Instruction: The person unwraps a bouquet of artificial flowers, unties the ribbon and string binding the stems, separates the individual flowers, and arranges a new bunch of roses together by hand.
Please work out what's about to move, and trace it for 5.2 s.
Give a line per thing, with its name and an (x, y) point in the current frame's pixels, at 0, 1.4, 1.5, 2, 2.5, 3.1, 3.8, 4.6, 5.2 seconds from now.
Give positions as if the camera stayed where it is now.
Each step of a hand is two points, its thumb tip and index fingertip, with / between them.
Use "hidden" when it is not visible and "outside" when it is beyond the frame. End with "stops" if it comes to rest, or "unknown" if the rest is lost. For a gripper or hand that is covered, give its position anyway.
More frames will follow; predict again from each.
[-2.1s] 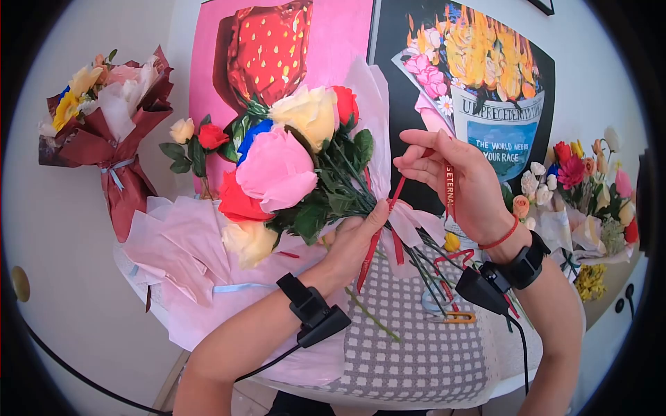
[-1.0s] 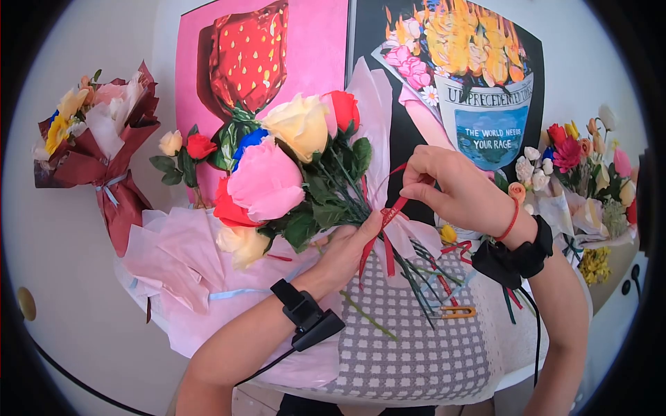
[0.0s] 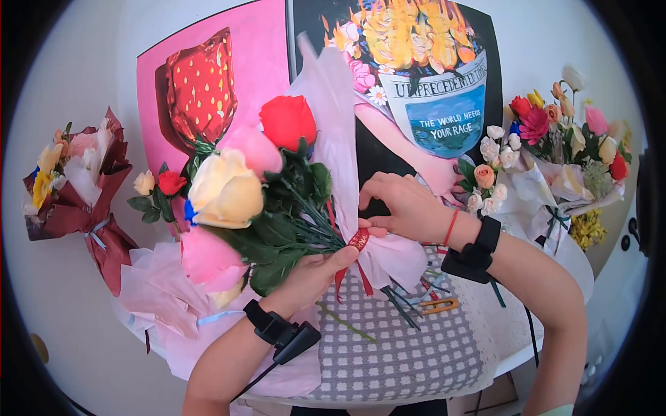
rose bouquet in pale pink paper: (286, 208) (329, 269) (331, 275) (318, 281) (316, 279) (310, 279) (310, 266) stops
red ribbon with lettering: (358, 240) (356, 330) (357, 331) (351, 331) (358, 321) (356, 319) (355, 318) (357, 320) (345, 312)
left hand: (352, 248)/(355, 232) (380, 295)/(379, 331) (375, 298)/(370, 335) (371, 307)/(356, 343) (353, 328)/(350, 343) (340, 312)/(346, 332) (317, 345)/(306, 350) (343, 335)/(355, 320) (346, 312)/(359, 321)
right hand: (362, 216)/(369, 202) (374, 316)/(377, 300) (374, 321)/(376, 305) (375, 317)/(370, 309) (369, 323)/(362, 316) (366, 292)/(371, 297) (379, 290)/(381, 294) (383, 297)/(384, 299) (355, 314)/(359, 318)

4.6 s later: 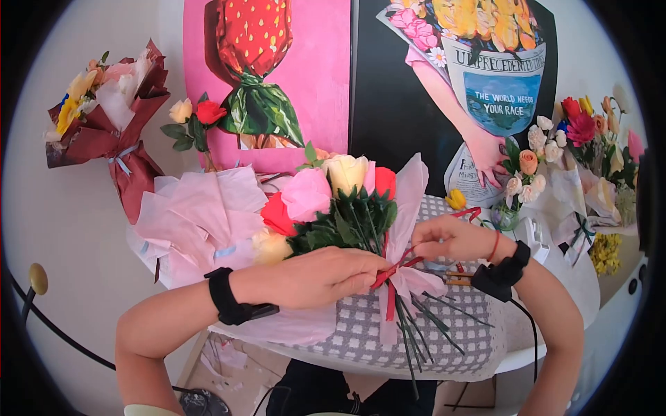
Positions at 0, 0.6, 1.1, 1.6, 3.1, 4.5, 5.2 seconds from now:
red ribbon with lettering: (387, 274) (384, 258) (397, 252) (395, 252) (392, 253) (392, 259) (399, 252)
left hand: (374, 284)/(387, 272) (384, 257)/(394, 272) (382, 253)/(397, 238) (383, 246)/(396, 224) (387, 232)/(382, 228) (391, 254)/(391, 246) (391, 263)/(389, 256)
right hand: (416, 255)/(416, 258) (397, 259)/(398, 266) (409, 236)/(408, 236) (417, 230)/(416, 223) (407, 236)/(407, 236) (407, 244)/(415, 242) (407, 235)/(407, 242)

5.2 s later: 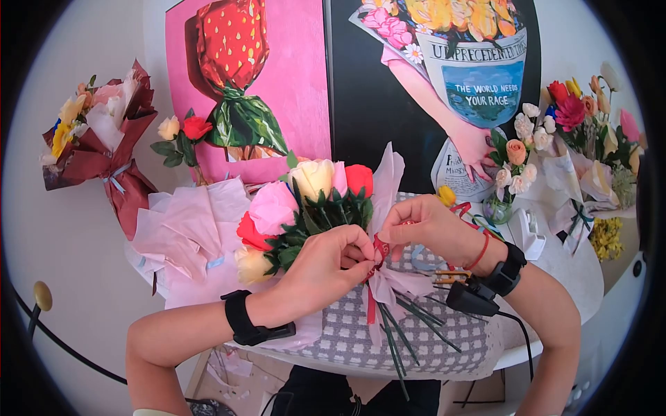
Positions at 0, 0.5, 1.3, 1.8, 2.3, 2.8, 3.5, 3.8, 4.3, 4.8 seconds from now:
left hand: (371, 266)/(369, 259) (370, 264)/(379, 254) (330, 283)/(326, 288) (308, 300)/(302, 303) (343, 277)/(345, 289) (365, 277)/(365, 285) (361, 280)/(355, 285) (374, 264)/(384, 262) (382, 266)/(389, 254) (382, 257)/(382, 259)
right hand: (385, 238)/(385, 244) (389, 236)/(386, 242) (394, 226)/(397, 231) (407, 234)/(411, 240) (400, 237)/(398, 239) (393, 249)/(395, 249) (400, 251)/(402, 252) (399, 251)/(400, 255) (400, 269)/(402, 261) (396, 242)/(390, 230)

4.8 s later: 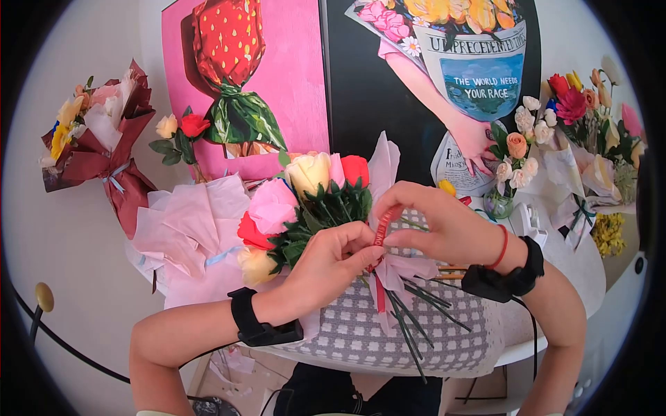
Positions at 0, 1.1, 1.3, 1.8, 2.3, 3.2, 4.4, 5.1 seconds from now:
red ribbon with lettering: (378, 253) (374, 253) (375, 253) (374, 253) (369, 257) (375, 257) (367, 261) (373, 267)
left hand: (380, 253)/(379, 255) (369, 249)/(371, 244) (371, 249)/(373, 243) (366, 249)/(370, 244) (364, 245)/(368, 239) (369, 251)/(368, 248) (364, 249)/(365, 244) (355, 264)/(372, 246)
right hand: (394, 238)/(387, 225) (389, 245)/(390, 245) (389, 245)/(390, 245) (395, 237)/(396, 237) (385, 259)/(386, 260) (383, 254)/(362, 239) (394, 271)/(392, 263) (379, 253)/(373, 251)

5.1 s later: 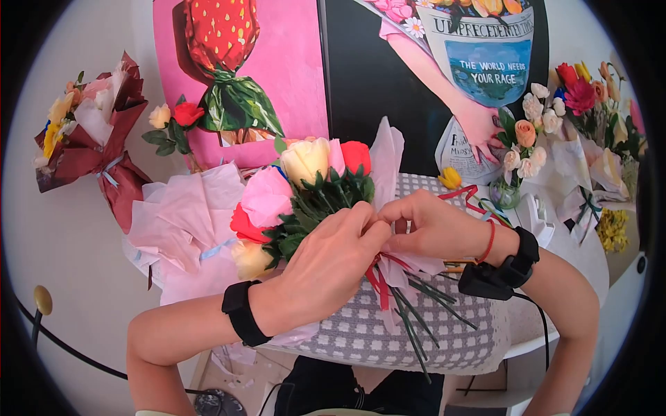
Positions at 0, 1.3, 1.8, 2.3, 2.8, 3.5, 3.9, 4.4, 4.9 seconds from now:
left hand: (356, 259)/(376, 240) (358, 250)/(375, 239) (358, 253)/(366, 241) (359, 253)/(352, 247) (358, 251)/(351, 246) (339, 262)/(333, 265) (347, 268)/(339, 265) (370, 278)/(361, 273) (355, 262)/(348, 266)
right hand: (383, 246)/(376, 244) (379, 249)/(372, 245) (387, 235)/(384, 229) (393, 242)/(388, 239) (398, 244)/(387, 241) (406, 228)/(410, 236) (401, 226)/(399, 234) (392, 243)/(389, 235) (398, 233)/(406, 231)

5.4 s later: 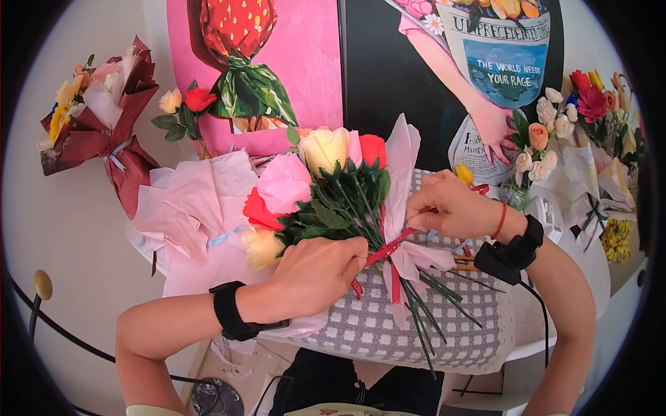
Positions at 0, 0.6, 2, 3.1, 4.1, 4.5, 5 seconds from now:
rose bouquet in pale pink paper: (341, 203) (343, 205) (372, 47) (368, 44) (381, 48) (412, 41) (442, 26)
red ribbon with lettering: (389, 249) (388, 250) (422, 114) (411, 124) (423, 142) (421, 158) (447, 121)
left hand: (358, 260)/(351, 261) (357, 270)/(354, 267) (399, 128)/(389, 120) (396, 122)/(389, 118) (415, 140)/(406, 128) (311, 56)/(312, 37) (290, 52)/(276, 36)
right hand: (415, 227)/(423, 229) (430, 281)/(431, 260) (437, 118)/(444, 107) (473, 82)/(458, 99) (402, 159)/(415, 131) (422, 144)/(419, 116) (436, 114)/(446, 107)

